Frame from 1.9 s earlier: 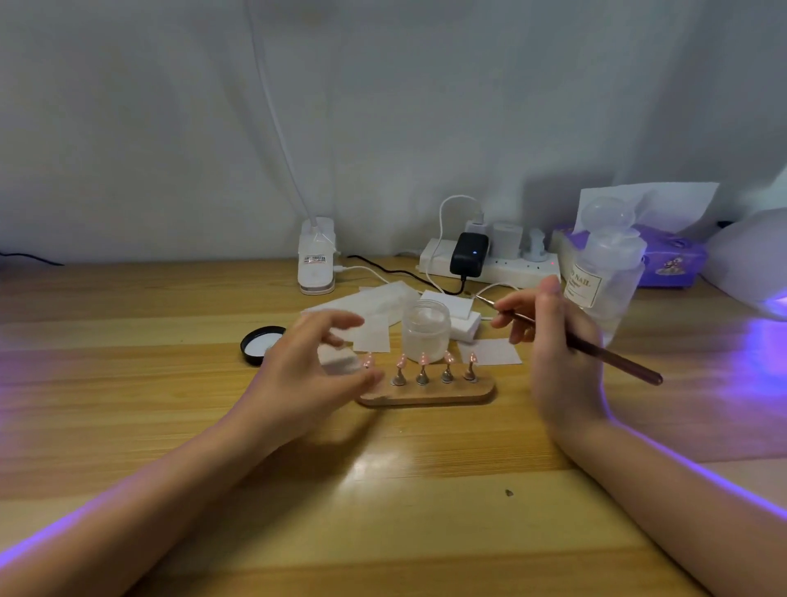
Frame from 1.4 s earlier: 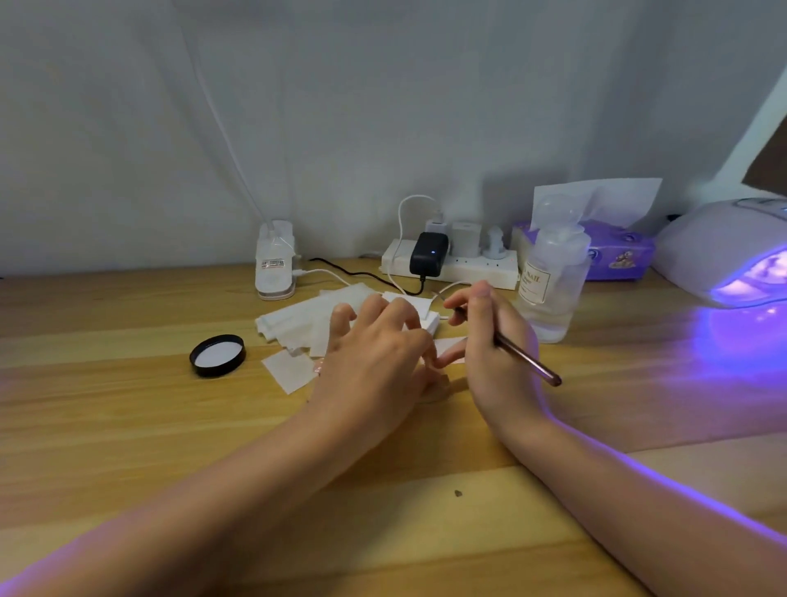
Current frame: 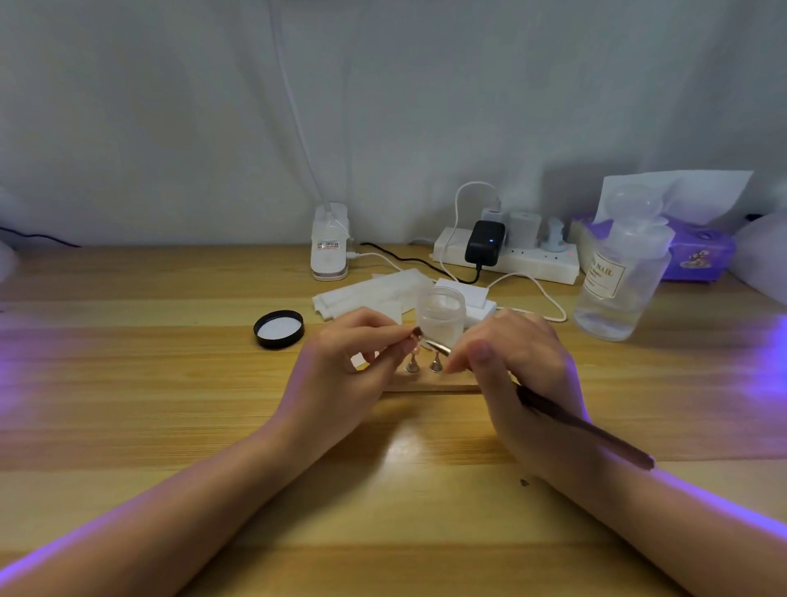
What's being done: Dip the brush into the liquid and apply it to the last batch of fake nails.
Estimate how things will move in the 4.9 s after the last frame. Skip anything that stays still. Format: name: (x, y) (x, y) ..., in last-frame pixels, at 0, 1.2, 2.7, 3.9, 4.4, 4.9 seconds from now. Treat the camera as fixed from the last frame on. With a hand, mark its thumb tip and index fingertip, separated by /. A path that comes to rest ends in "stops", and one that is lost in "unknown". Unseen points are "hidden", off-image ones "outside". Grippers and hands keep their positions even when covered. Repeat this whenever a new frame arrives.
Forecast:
brown-handled nail brush: (531, 398) (559, 398) (535, 391) (540, 395) (534, 384) (546, 395)
right hand: (488, 324)/(448, 360) (511, 317)/(457, 366) (490, 313)/(452, 345) (488, 324)/(445, 369) (487, 314)/(451, 352) (494, 320)/(448, 375)

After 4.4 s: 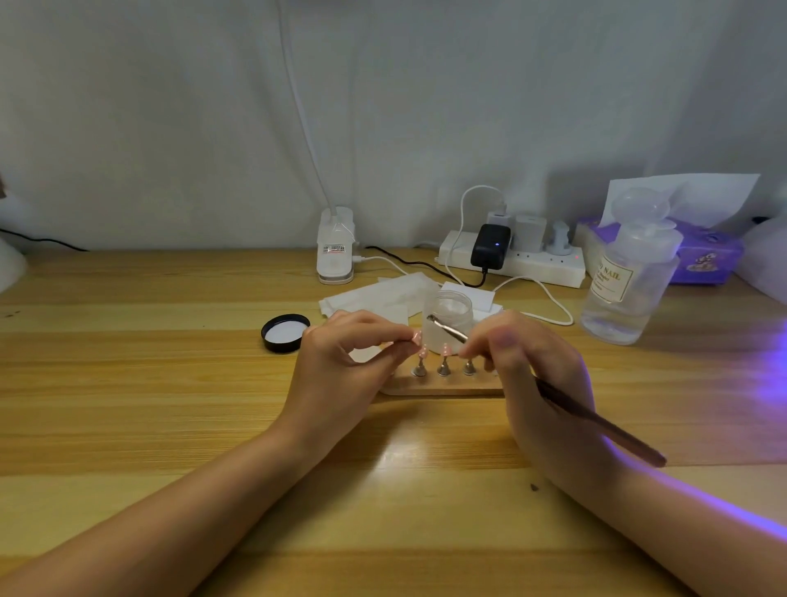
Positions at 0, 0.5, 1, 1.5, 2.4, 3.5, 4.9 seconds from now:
brown-handled nail brush: (545, 389) (557, 400) (528, 392) (554, 390) (540, 389) (534, 385) (550, 393)
right hand: (497, 319)/(461, 357) (504, 325)/(458, 379) (481, 324)/(443, 362) (496, 321)/(464, 371) (482, 328)/(451, 367) (490, 323)/(447, 356) (488, 327)/(454, 378)

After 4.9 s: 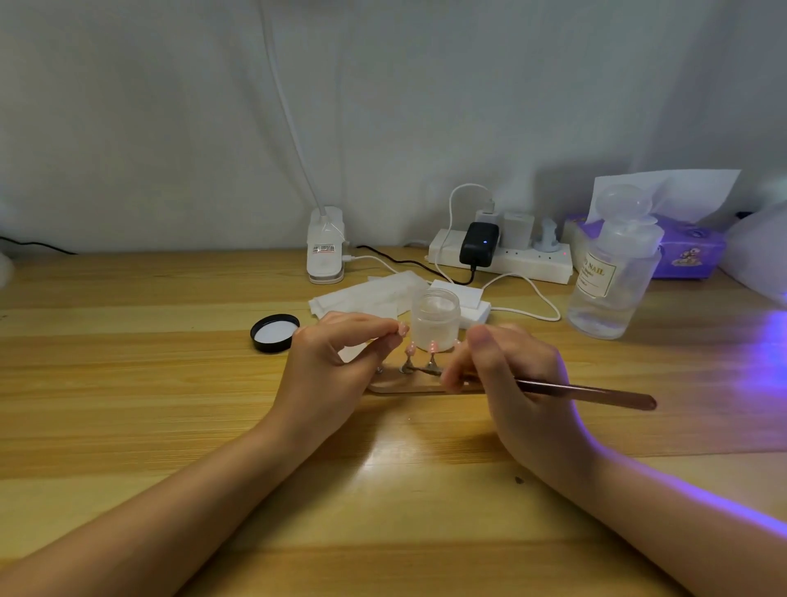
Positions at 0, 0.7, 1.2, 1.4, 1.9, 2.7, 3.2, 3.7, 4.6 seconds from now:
brown-handled nail brush: (531, 386) (533, 393) (507, 377) (534, 382) (510, 377) (520, 384) (524, 368) (528, 385) (524, 375)
left hand: (397, 340)/(407, 308) (400, 340)/(408, 308) (405, 338)/(410, 313) (404, 337)/(409, 313) (400, 339)/(410, 315) (410, 344)/(412, 329) (410, 343)/(411, 327) stops
right hand: (470, 322)/(439, 374) (467, 324)/(431, 366) (448, 320)/(430, 344) (473, 318)/(445, 356) (454, 326)/(428, 348) (466, 318)/(433, 350) (476, 313)/(441, 346) (469, 320)/(440, 361) (461, 316)/(440, 358)

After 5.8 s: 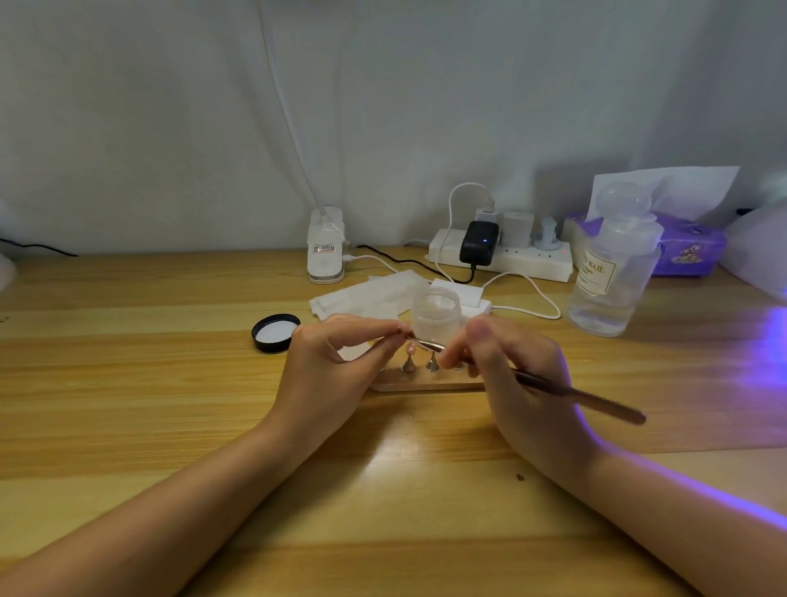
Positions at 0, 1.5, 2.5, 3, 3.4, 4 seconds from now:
brown-handled nail brush: (526, 378) (498, 368) (546, 343) (537, 347) (511, 354) (498, 369)
pink fake nail on metal stand: (403, 330) (421, 347) (483, 348) stops
pink fake nail on metal stand: (456, 357) (456, 357) (456, 357) (456, 357) (459, 350) (427, 343)
left hand: (402, 339)/(404, 306) (413, 354)/(435, 341) (432, 370)/(408, 296) (427, 378)/(409, 308) (429, 375)/(411, 310) (435, 372)/(420, 345)
right hand: (463, 316)/(435, 355) (414, 353)/(438, 321) (474, 338)/(479, 320) (464, 357)/(473, 323) (447, 356)/(455, 336) (415, 350)/(433, 325)

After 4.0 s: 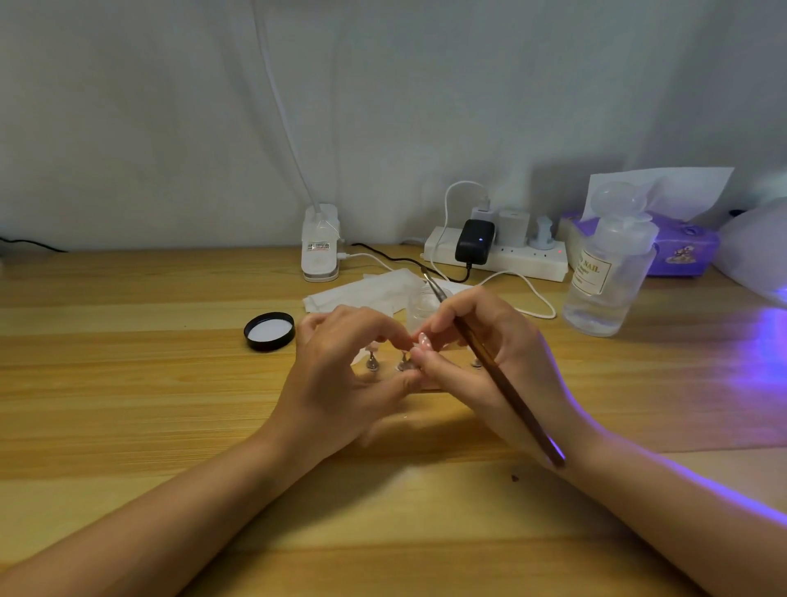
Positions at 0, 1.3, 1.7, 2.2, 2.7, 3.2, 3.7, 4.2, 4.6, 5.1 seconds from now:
brown-handled nail brush: (493, 369) (465, 239) (521, 246) (560, 303) (519, 374) (542, 375) (520, 369) (526, 374) (522, 377) (539, 379)
pink fake nail on metal stand: (422, 343) (389, 326) (393, 325) (397, 324) (400, 329) stops
left hand: (430, 372)/(415, 345) (403, 336)/(406, 319) (398, 336)/(407, 317) (395, 336)/(406, 308) (398, 338)/(408, 311) (397, 338)/(409, 314) (400, 340)/(412, 318) stops
right hand: (409, 350)/(428, 325) (409, 242)/(443, 257) (475, 222)/(492, 248) (517, 242)/(477, 272) (477, 313)/(429, 331) (500, 307)/(451, 344) (466, 316)/(434, 330) (471, 315)/(436, 351) (479, 315)/(432, 349) (498, 312)/(442, 353)

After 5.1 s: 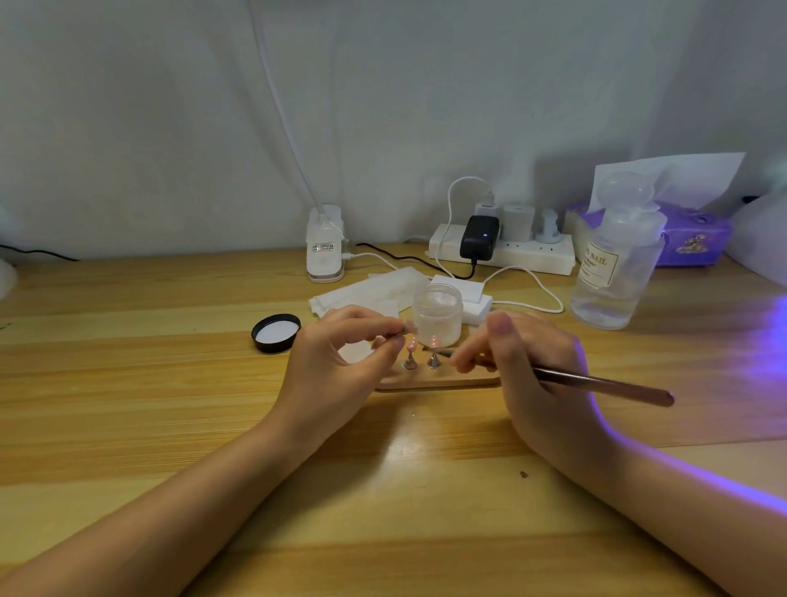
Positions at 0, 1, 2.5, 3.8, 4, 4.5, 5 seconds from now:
brown-handled nail brush: (546, 374) (536, 392) (527, 381) (535, 373) (534, 364) (540, 363) (517, 365)
right hand: (502, 307)/(447, 350) (492, 320)/(440, 360) (478, 317)/(431, 358) (494, 305)/(440, 338) (491, 303)/(447, 341) (492, 299)/(452, 333) (452, 325)/(430, 330)

